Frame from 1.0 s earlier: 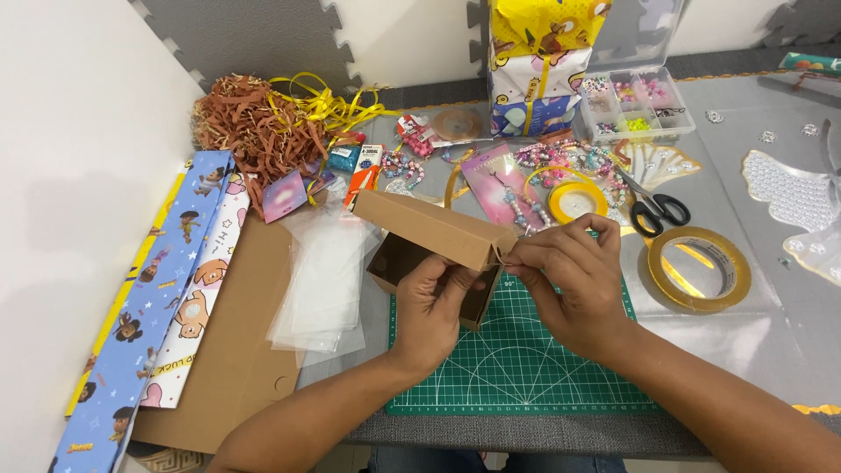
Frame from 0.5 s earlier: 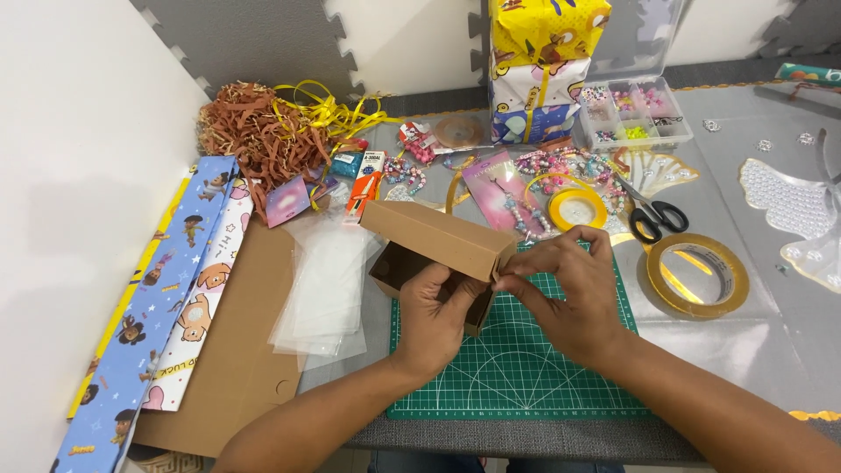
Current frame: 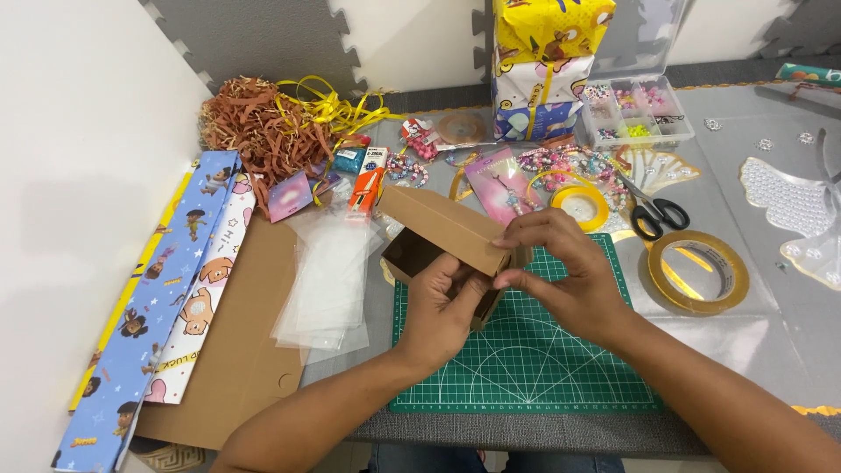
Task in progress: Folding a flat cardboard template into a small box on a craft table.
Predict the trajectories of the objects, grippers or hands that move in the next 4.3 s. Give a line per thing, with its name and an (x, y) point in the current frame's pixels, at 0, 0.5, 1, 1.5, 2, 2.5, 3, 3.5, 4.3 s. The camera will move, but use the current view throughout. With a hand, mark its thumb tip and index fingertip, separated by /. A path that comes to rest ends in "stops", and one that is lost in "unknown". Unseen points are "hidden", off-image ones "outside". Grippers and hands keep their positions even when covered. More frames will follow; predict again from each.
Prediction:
small brown cardboard box with lid: (444, 250) (448, 246) (446, 240) (473, 259) (484, 252) (482, 254) (482, 253) (479, 253) (461, 250)
left hand: (491, 267)/(500, 263) (488, 270)/(495, 274) (482, 244)/(469, 218) (479, 225)/(464, 204) (515, 213)/(509, 198) (416, 243)/(399, 156) (410, 249)/(409, 188) (416, 248)/(410, 202) (414, 233)/(385, 187)
right hand: (497, 278)/(501, 243) (493, 275)/(490, 243) (499, 260)/(493, 223) (530, 223)/(525, 193) (530, 221)/(536, 173) (558, 205)/(550, 167) (535, 241)/(528, 183) (533, 226)/(521, 198) (520, 229)/(512, 210)

